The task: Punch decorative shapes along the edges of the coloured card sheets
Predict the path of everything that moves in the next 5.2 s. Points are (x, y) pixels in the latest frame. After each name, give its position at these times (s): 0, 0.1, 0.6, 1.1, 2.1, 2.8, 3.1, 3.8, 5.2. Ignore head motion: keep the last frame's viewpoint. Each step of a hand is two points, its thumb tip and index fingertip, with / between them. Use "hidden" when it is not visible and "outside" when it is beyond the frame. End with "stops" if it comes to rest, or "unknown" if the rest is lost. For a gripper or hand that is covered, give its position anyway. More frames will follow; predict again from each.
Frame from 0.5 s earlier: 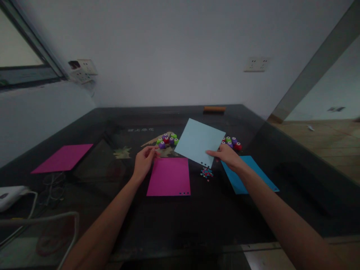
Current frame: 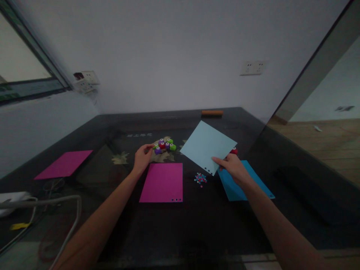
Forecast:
light blue card sheet: (208, 146) (209, 145) (207, 146) (206, 146) (210, 141) (210, 139) (209, 140) (205, 143) (204, 146)
purple craft punch: (161, 143) (161, 143) (160, 140) (160, 139) (195, 164) (195, 164) (194, 166) (199, 169) (199, 170)
left hand: (153, 149)/(154, 146) (154, 145)/(156, 142) (163, 141)/(160, 143) (162, 137)/(158, 140) (197, 165)/(196, 159) (198, 165)/(196, 161) (197, 165)/(194, 162) (202, 170)/(202, 167) (201, 170)/(201, 169)
right hand: (212, 158)/(214, 159) (213, 157)/(214, 159) (213, 158)/(214, 158) (213, 158)/(212, 158) (213, 158)/(214, 155) (211, 159)/(212, 157) (209, 160)/(211, 159) (204, 164)/(206, 161) (203, 164)/(206, 161)

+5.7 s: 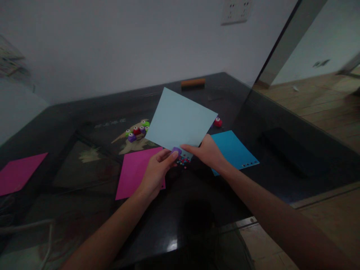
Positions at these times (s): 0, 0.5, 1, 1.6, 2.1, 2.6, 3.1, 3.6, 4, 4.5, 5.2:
light blue card sheet: (181, 122) (181, 123) (181, 122) (180, 122) (179, 122) (179, 122) (180, 123) (182, 122) (188, 117) (192, 113) (199, 105)
left hand: (178, 152)/(180, 152) (179, 152)/(180, 151) (179, 153)/(181, 150) (177, 153)/(180, 152) (177, 153)/(179, 154) (177, 153)/(179, 150) (177, 153)/(180, 150) (179, 153)/(181, 150) (183, 157)/(179, 145) (183, 165)/(181, 143) (171, 148)/(173, 143)
right hand: (182, 145)/(186, 140) (182, 145)/(186, 140) (182, 145)/(186, 140) (181, 146)/(185, 140) (181, 145)/(185, 141) (181, 146)/(185, 138) (181, 146)/(184, 138) (183, 145)/(187, 138) (187, 141)/(191, 136) (190, 137)/(194, 130) (197, 128)/(198, 128)

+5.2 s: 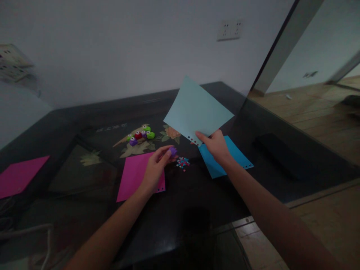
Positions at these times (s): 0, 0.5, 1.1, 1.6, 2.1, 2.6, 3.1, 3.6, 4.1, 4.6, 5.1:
light blue card sheet: (197, 112) (211, 105) (237, 106) (241, 104) (241, 103) (239, 104) (211, 127) (215, 131) (222, 136) (223, 152) (224, 154)
purple craft punch: (173, 151) (170, 151) (176, 153) (189, 128) (190, 125) stops
left hand: (171, 151)/(173, 147) (175, 153)/(173, 145) (180, 157)/(179, 149) (193, 131)/(191, 128) (193, 127)/(193, 124) (191, 129)/(191, 119) (191, 127)/(191, 130) (194, 135)/(194, 134) (203, 141)/(200, 130) (208, 158)/(205, 150) (208, 159)/(205, 150)
right hand: (195, 133)/(196, 133) (208, 124)/(208, 124) (235, 124)/(234, 124) (239, 122)/(237, 122) (240, 121)/(237, 122) (239, 122)/(237, 123) (220, 139)/(219, 137) (230, 130)/(230, 129) (237, 128)/(237, 124) (232, 140)/(233, 139) (232, 143)/(234, 142)

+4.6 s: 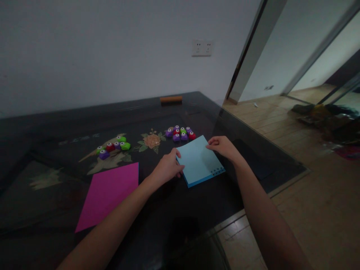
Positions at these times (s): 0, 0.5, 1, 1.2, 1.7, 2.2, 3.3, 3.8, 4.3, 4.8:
left hand: (184, 167)/(182, 159) (185, 168)/(181, 159) (185, 170)/(182, 162) (184, 166)/(181, 162) (179, 164)/(180, 162) (180, 164)/(180, 162) (98, 170)/(101, 166) (100, 174)/(111, 169) (114, 185)/(111, 166) (115, 183)/(111, 168)
right hand: (206, 147)/(208, 146) (207, 150)/(209, 149) (207, 151)/(209, 149) (207, 148)/(210, 147) (209, 147)/(209, 146) (209, 146)/(209, 147) (210, 138)/(211, 141) (162, 151)/(161, 151) (127, 182)/(130, 164) (130, 179)/(131, 163)

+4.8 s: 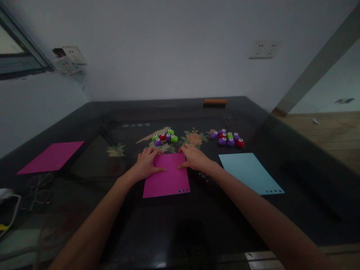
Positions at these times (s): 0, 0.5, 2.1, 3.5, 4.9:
magenta card sheet: (167, 175) (167, 174) (171, 154) (134, 130) (131, 132)
left hand: (166, 169)/(163, 155) (166, 169)/(163, 156) (165, 160)/(166, 154) (146, 143)/(142, 141) (144, 142)/(143, 143)
right hand: (178, 169)/(179, 155) (178, 169)/(180, 155) (185, 149)/(190, 152) (187, 145)/(187, 148) (154, 144)/(160, 139)

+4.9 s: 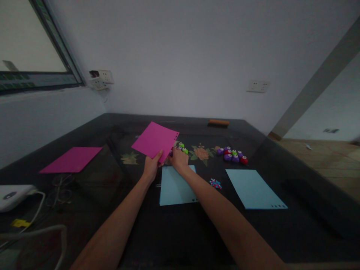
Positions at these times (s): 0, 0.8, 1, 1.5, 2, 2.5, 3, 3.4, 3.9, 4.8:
magenta card sheet: (156, 142) (189, 156) (195, 161) (193, 160) (193, 161) (194, 161) (197, 163) (196, 165) stops
purple craft punch: (172, 153) (221, 173) (226, 173) (227, 170) (227, 171) (228, 169) (228, 172) (230, 173) stops
left hand: (164, 151)/(161, 153) (195, 169)/(192, 174) (200, 175)/(197, 180) (198, 175)/(194, 181) (199, 177)/(193, 181) (199, 178)/(195, 174) (201, 180)/(197, 174) (199, 180)/(195, 177) (200, 182)/(196, 178) (198, 181)/(194, 174)
right hand: (168, 155)/(173, 151) (216, 178)/(215, 169) (221, 179)/(217, 168) (223, 174)/(218, 170) (222, 175)/(218, 171) (222, 177)/(219, 170) (220, 178)/(218, 174) stops

